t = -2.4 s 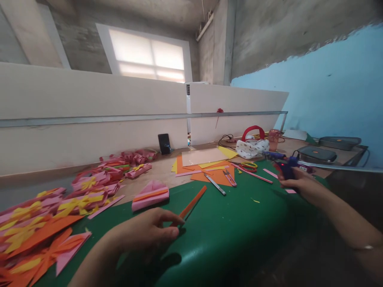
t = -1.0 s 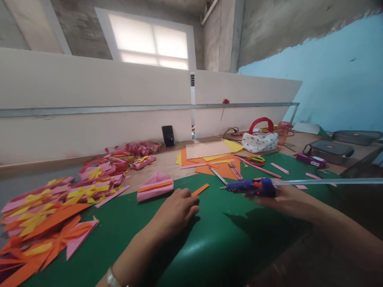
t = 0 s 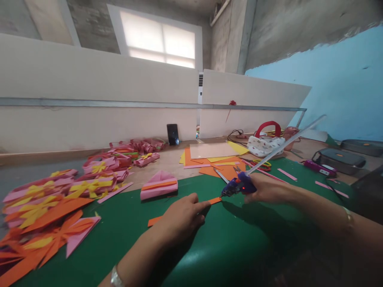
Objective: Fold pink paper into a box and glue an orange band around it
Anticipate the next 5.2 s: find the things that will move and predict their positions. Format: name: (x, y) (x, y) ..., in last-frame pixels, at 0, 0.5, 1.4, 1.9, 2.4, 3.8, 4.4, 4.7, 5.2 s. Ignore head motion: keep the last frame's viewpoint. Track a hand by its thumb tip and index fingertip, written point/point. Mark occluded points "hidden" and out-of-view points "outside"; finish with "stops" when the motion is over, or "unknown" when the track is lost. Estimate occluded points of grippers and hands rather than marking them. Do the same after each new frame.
blue hot glue gun: (241, 185) (240, 187) (244, 187) (277, 185) (283, 188) stops
orange paper strip: (209, 203) (209, 203) (208, 204) (202, 210) (166, 195) (184, 168) (185, 176) stops
folded pink paper box: (159, 187) (159, 187) (159, 187) (159, 187) hidden (165, 173) (172, 178) (172, 178) (175, 177)
left hand: (201, 218)/(211, 210) (201, 218)/(211, 212) (201, 217)/(210, 215) (195, 212)/(196, 213) (179, 175)/(174, 181) (165, 186)/(177, 182) (169, 189)/(179, 188) (172, 190)/(181, 189) (175, 189)/(181, 189)
right hand: (246, 203)/(242, 194) (246, 203)/(245, 194) (251, 201)/(248, 193) (291, 189)/(271, 177) (173, 173)/(167, 179) (189, 167)/(189, 172) (186, 176)/(186, 181) (187, 175)/(187, 180) (191, 175)/(189, 178)

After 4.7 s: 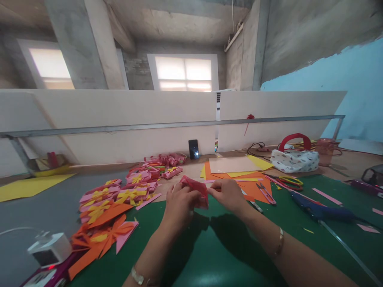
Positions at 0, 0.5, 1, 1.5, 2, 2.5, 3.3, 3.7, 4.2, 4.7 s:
orange paper strip: (207, 190) (209, 190) (209, 189) (209, 189) (208, 187) (204, 184) (246, 175) (246, 188) (207, 190) (206, 184)
folded pink paper box: (196, 191) (198, 190) (201, 190) (203, 191) (202, 189) (197, 181) (202, 184) (208, 181) (206, 189) (203, 186)
left hand: (196, 202)/(204, 202) (199, 202)/(204, 202) (207, 203)/(209, 204) (209, 205)/(212, 204) (202, 201)/(209, 195) (203, 199)/(204, 191) (204, 201)/(206, 200) (203, 195)/(204, 200) (202, 190)/(202, 195) (191, 185)/(188, 191)
right hand: (209, 189)/(209, 194) (212, 190)/(211, 192) (214, 191)/(213, 194) (214, 193)/(212, 197) (215, 188)/(212, 193) (209, 193)/(201, 181) (209, 191)/(196, 174) (206, 190)/(203, 171) (207, 190)/(205, 172) (217, 183)/(215, 163)

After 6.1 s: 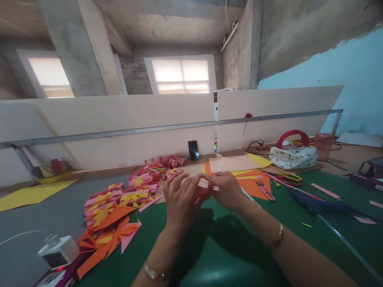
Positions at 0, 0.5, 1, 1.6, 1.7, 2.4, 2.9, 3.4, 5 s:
orange paper strip: (203, 193) (205, 192) (201, 195) (198, 182) (193, 185) (199, 192) (201, 193) (201, 194) (230, 226)
folded pink paper box: (203, 190) (205, 192) (200, 196) (196, 204) (194, 211) (196, 224) (196, 224) (196, 225) (192, 214)
pink utility knife: (264, 189) (264, 189) (264, 189) (246, 188) (243, 188) (217, 187) (210, 186) (211, 186) (239, 208)
left hand: (204, 192)/(200, 174) (200, 193)/(201, 199) (201, 196)/(201, 202) (200, 192)/(198, 190) (199, 192)/(196, 186) (205, 200)/(205, 193) (207, 200)/(206, 194) (208, 201)/(207, 197) (222, 218)/(222, 226)
right hand: (212, 190)/(200, 177) (206, 196)/(198, 181) (213, 192)/(205, 178) (255, 189)/(256, 185) (255, 188)/(257, 184) (214, 185)/(208, 195) (206, 181)/(210, 198) (205, 182)/(209, 197) (330, 211)/(306, 198)

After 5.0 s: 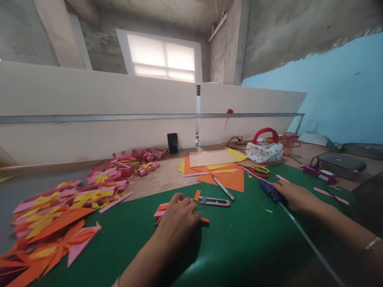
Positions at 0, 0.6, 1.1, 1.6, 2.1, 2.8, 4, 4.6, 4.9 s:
blue hot glue gun: (273, 192) (232, 205) (220, 206) (220, 208) (221, 207) (257, 184) (265, 186) stops
orange paper strip: (203, 220) (203, 224) (204, 224) (204, 224) (203, 224) (203, 224) (188, 183) (186, 199) (187, 198)
folded pink paper box: (163, 212) (168, 210) (167, 210) (166, 210) (166, 210) (166, 211) (183, 184) (182, 179) (182, 180)
left hand: (195, 213)/(194, 221) (193, 222)/(195, 229) (195, 224)/(198, 229) (196, 224)/(197, 231) (195, 222)/(194, 232) (194, 222)/(195, 230) (178, 192)/(183, 188) (179, 193)/(182, 202) (183, 194)/(182, 205)
right hand: (287, 198)/(271, 188) (235, 217)/(241, 221) (224, 217)/(228, 221) (222, 222)/(224, 223) (224, 223)/(227, 222) (265, 193)/(259, 184) (188, 179)/(187, 186) (186, 192)/(189, 204) (186, 192)/(187, 198)

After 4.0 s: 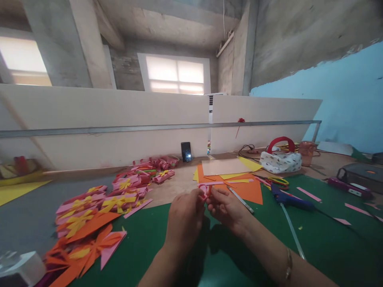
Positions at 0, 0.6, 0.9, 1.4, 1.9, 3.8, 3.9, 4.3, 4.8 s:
orange paper strip: (209, 191) (209, 208) (210, 207) (205, 183) (207, 186) (210, 195) (210, 195) (201, 195) (199, 197)
folded pink paper box: (204, 193) (204, 187) (204, 188) (204, 189) (206, 190) (198, 200) (207, 202) (204, 205) (199, 197)
left hand: (200, 201)/(204, 197) (202, 201)/(205, 211) (206, 203)/(205, 214) (212, 207)/(208, 218) (215, 209)/(215, 218) (192, 195)/(197, 193) (192, 195)/(198, 194) (192, 198)/(199, 198) (186, 191)/(187, 193)
right hand: (210, 188)/(207, 195) (210, 200)/(212, 213) (210, 201)/(209, 207) (209, 203)/(212, 209) (211, 209)/(213, 196) unknown

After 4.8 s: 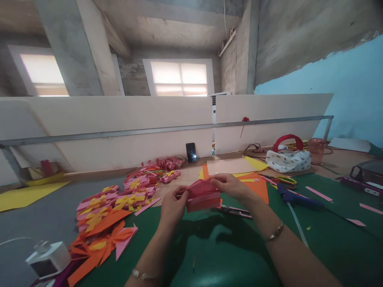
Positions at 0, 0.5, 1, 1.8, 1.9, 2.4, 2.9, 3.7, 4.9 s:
orange paper strip: (203, 196) (207, 203) (204, 200) (188, 188) (187, 188) (196, 188) (195, 184) (195, 183) (196, 195)
folded pink paper box: (203, 195) (208, 200) (204, 201) (198, 190) (197, 189) (199, 191) (199, 189) (197, 191) (205, 196)
left hand: (191, 190)/(192, 192) (200, 196)/(199, 193) (193, 203)/(194, 193) (198, 198)/(192, 188) (198, 198)/(192, 189) (202, 194)/(199, 187) (200, 191)/(197, 188) (202, 196)/(196, 190) (202, 203)/(200, 181)

